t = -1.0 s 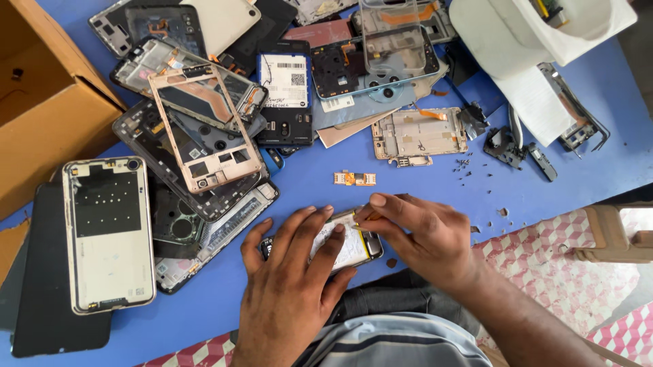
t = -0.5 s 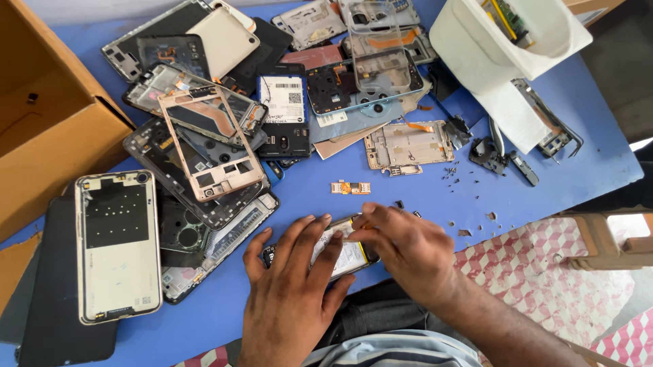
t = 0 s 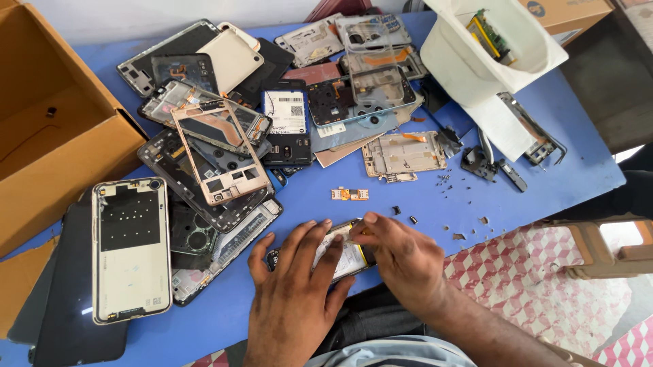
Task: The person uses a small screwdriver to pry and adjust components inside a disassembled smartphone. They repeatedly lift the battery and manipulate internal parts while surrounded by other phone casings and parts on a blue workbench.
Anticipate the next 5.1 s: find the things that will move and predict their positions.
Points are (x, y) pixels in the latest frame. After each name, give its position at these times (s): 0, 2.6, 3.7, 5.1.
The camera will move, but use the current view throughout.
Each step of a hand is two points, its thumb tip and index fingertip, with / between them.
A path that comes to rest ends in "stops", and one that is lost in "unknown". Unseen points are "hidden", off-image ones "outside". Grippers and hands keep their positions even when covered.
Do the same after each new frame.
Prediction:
small gold screwdriver: (365, 231) hidden (366, 238) (360, 244)
left hand: (353, 279)/(336, 241) (392, 233)/(388, 188) (347, 295)/(330, 252) (350, 290)/(334, 254)
right hand: (374, 228)/(374, 211) (400, 254)/(399, 239) (367, 239)/(359, 230) (358, 249)/(367, 227)

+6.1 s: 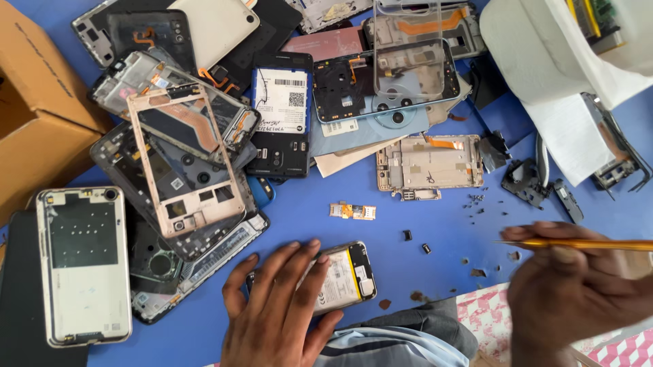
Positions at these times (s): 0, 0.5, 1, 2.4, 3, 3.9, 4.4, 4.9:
small gold screwdriver: (582, 244) (570, 222) (569, 219) (556, 175) (546, 223) (428, 244) (424, 241) (423, 242)
left hand: (337, 318)/(320, 263) (352, 322)/(355, 276) (363, 307)/(363, 271) (318, 275)/(307, 245) (393, 286)/(383, 259) (309, 301)/(290, 270) stops
right hand: (560, 240)/(635, 245) (560, 220)/(548, 222) (554, 213)/(546, 216) (535, 182)/(602, 154) (526, 223)/(610, 198) (421, 249)/(465, 211) (418, 247)/(460, 206) (418, 246)/(460, 206)

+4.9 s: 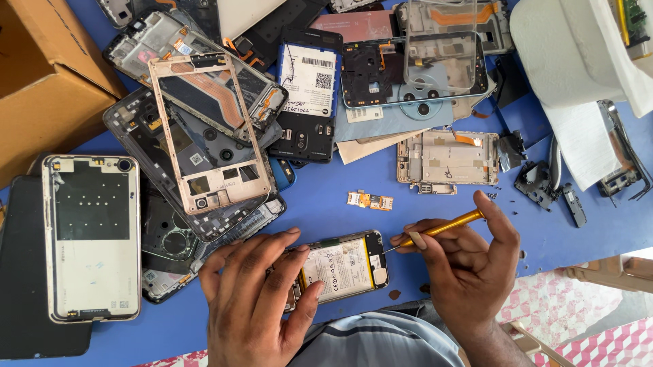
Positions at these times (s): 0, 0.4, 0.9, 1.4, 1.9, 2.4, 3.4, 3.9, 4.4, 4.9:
small gold screwdriver: (437, 230) (441, 243) (433, 264) (407, 272) (395, 268) (400, 259) (400, 262) (392, 261) (388, 268) (394, 268)
left hand: (319, 285)/(301, 252) (320, 285)/(300, 254) (319, 286)/(300, 254) (325, 294)/(306, 261) (349, 308)/(334, 269) (354, 312)/(351, 262) (353, 302)/(349, 262) stops
right hand: (430, 234)/(480, 198) (430, 244)/(484, 218) (415, 262)/(469, 250) (387, 273)/(426, 267) (388, 275)/(408, 269) (379, 265)/(412, 243) (388, 259)/(427, 250) (393, 261)/(409, 257) (403, 258)/(407, 267) (400, 256)/(423, 262)

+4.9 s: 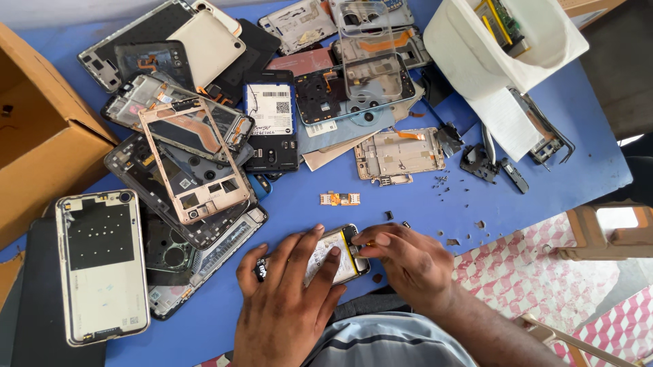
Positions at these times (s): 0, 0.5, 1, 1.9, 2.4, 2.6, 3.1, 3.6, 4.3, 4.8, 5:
small gold screwdriver: (365, 245) (359, 255) (372, 235) (489, 204) (514, 171) (502, 165) (499, 165) (505, 168) (464, 208) (448, 218) (451, 219)
opened smartphone with white, yellow-edged battery: (313, 262) (318, 262) (319, 263) (323, 263) (326, 260) (320, 267) (315, 276) (317, 272) (319, 267) stops
left hand: (343, 290)/(333, 254) (343, 290)/(334, 254) (344, 289)/(335, 253) (343, 288)/(335, 251) (329, 283)/(316, 243) (318, 293)/(305, 253) (310, 298)/(299, 266) (314, 299)/(301, 262) (408, 251)/(380, 230) (392, 251)/(378, 242) (391, 250)/(381, 244)
right hand: (373, 239)/(382, 229) (368, 245)/(369, 240) (375, 233)/(375, 219) (477, 204)/(530, 186) (511, 173)/(556, 149) (494, 171)/(536, 144) (491, 170)/(531, 142) (499, 172)/(543, 145) (458, 213)/(504, 173) (440, 222)/(488, 176) (443, 221)/(492, 180)

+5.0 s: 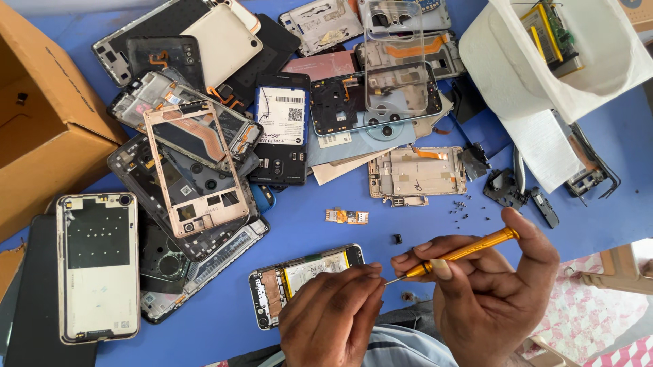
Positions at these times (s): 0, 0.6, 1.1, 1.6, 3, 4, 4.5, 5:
small gold screwdriver: (455, 256) (456, 263) (441, 285) (416, 288) (377, 293) (367, 291) (359, 297) (359, 296)
left hand: (384, 282)/(372, 276) (383, 285)/(374, 280) (376, 282)/(373, 273) (348, 313)/(371, 273) (338, 313)/(350, 284) (313, 331)/(295, 288) stops
right hand: (445, 258)/(507, 218) (444, 265)/(513, 228) (420, 283)/(487, 271) (403, 289)/(447, 260) (367, 291)/(385, 269) (358, 290)/(371, 278) (351, 298)/(366, 289) (361, 289)/(357, 281)

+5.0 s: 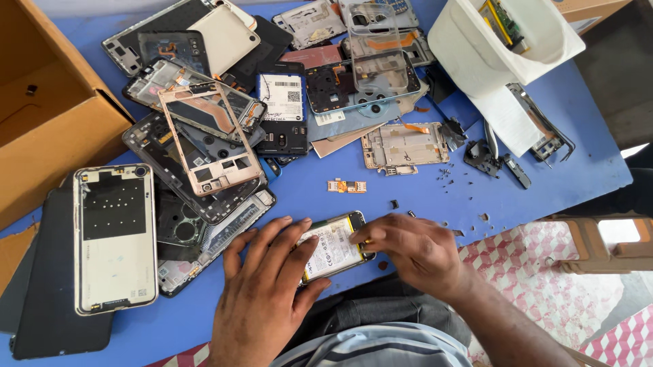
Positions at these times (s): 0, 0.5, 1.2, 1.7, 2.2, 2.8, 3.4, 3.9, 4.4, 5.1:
right hand: (367, 241)/(366, 222) (354, 243)/(369, 216) (361, 240)/(378, 214) (356, 244)/(371, 223) (371, 235)/(380, 222) (375, 229)/(381, 218) (361, 242)/(377, 227) (375, 230)/(373, 233) (374, 226)/(375, 211) (373, 229)/(386, 210)

